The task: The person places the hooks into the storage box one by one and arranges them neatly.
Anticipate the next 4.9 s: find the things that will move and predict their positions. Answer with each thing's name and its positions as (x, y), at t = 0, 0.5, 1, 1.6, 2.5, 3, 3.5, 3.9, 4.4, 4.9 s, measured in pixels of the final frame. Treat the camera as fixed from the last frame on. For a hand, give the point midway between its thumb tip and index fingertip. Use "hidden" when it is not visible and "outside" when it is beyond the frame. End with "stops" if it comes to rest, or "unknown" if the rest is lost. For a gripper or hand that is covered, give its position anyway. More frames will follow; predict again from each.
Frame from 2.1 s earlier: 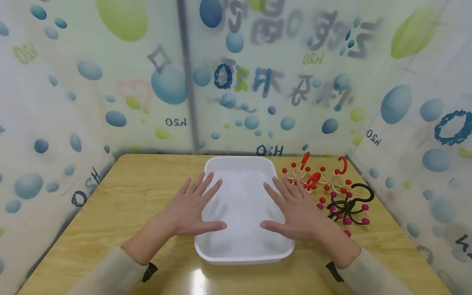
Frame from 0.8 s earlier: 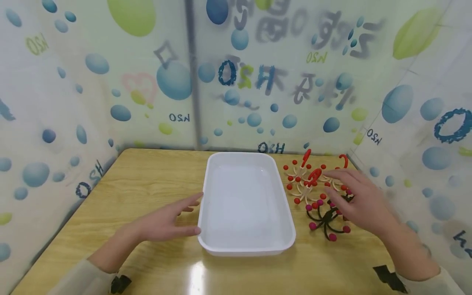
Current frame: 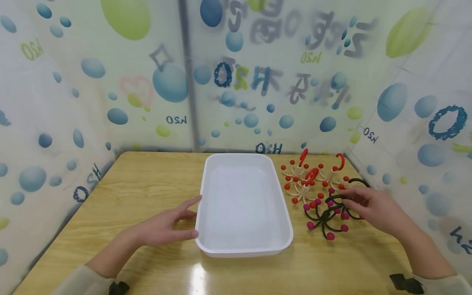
black hook with pink ball tips: (326, 216) (327, 213) (325, 207) (283, 190) (230, 175) (227, 172) stops
right hand: (336, 199) (337, 200) (336, 190) (290, 168) (231, 157) (228, 155) (230, 154) (251, 154) (303, 167) (310, 170)

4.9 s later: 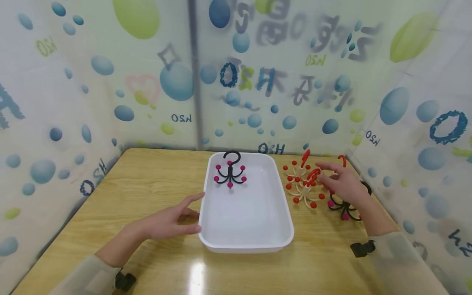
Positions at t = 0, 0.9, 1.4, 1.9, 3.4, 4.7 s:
cream hook with red top and tips: (307, 188) (306, 188) (308, 185) (297, 174) (255, 171) (255, 172)
right hand: (312, 170) (312, 176) (316, 170) (305, 155) (259, 157) (312, 157)

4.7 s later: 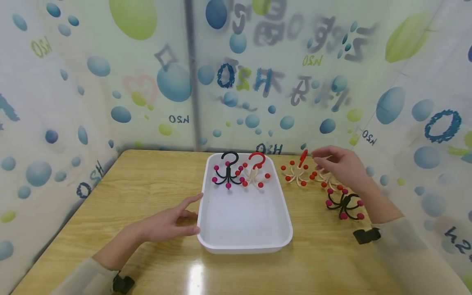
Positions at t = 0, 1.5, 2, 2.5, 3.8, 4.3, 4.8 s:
black hook with pink ball tips: (345, 202) (346, 200) (346, 198) (331, 192) (241, 183) (236, 186) (235, 192)
right hand: (309, 157) (361, 187) (358, 185) (343, 177) (248, 167) (241, 171) (239, 176)

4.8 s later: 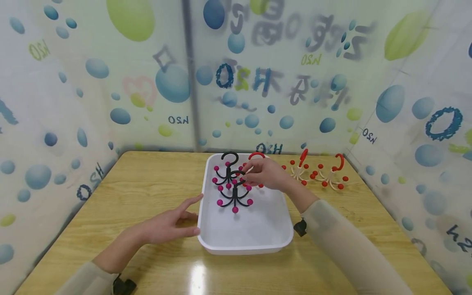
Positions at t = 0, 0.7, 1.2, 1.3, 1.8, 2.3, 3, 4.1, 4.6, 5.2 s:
cream hook with red top and tips: (330, 174) (330, 174) (330, 174) (330, 174) (330, 174) (330, 174) (330, 174) (335, 175) (343, 180) (311, 184)
right hand: (239, 177) (236, 178) (236, 177) (239, 177) (272, 179) (313, 182) (341, 167) (343, 163) (351, 166) (323, 168)

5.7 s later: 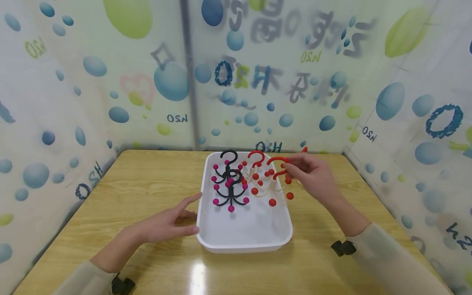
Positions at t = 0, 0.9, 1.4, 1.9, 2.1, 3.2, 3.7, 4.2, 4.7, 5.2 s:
cream hook with red top and tips: (273, 182) (256, 184) (256, 188) stops
cream hook with red top and tips: (303, 152) (303, 152) (303, 152) (303, 152) (303, 152) (303, 152) (303, 152) (303, 152) (292, 166) (295, 168)
right hand: (281, 163) (263, 167) (262, 172) (262, 178) (262, 178) (276, 180) (299, 171) (304, 150) (301, 149) (307, 153)

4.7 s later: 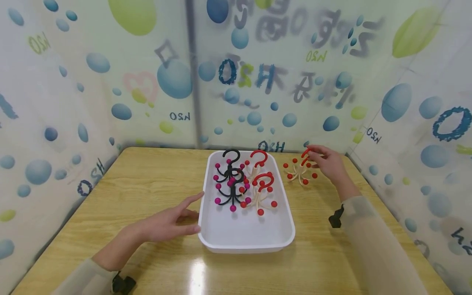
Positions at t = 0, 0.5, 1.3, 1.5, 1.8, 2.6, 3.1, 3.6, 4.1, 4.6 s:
cream hook with red top and tips: (300, 169) (303, 170) (325, 185) (318, 191) (299, 202) (246, 214) (237, 221) (241, 218) stops
right hand: (304, 149) (310, 154) (329, 164) (326, 168) (309, 176) (250, 193) (240, 199) (245, 200) (245, 201) (257, 200)

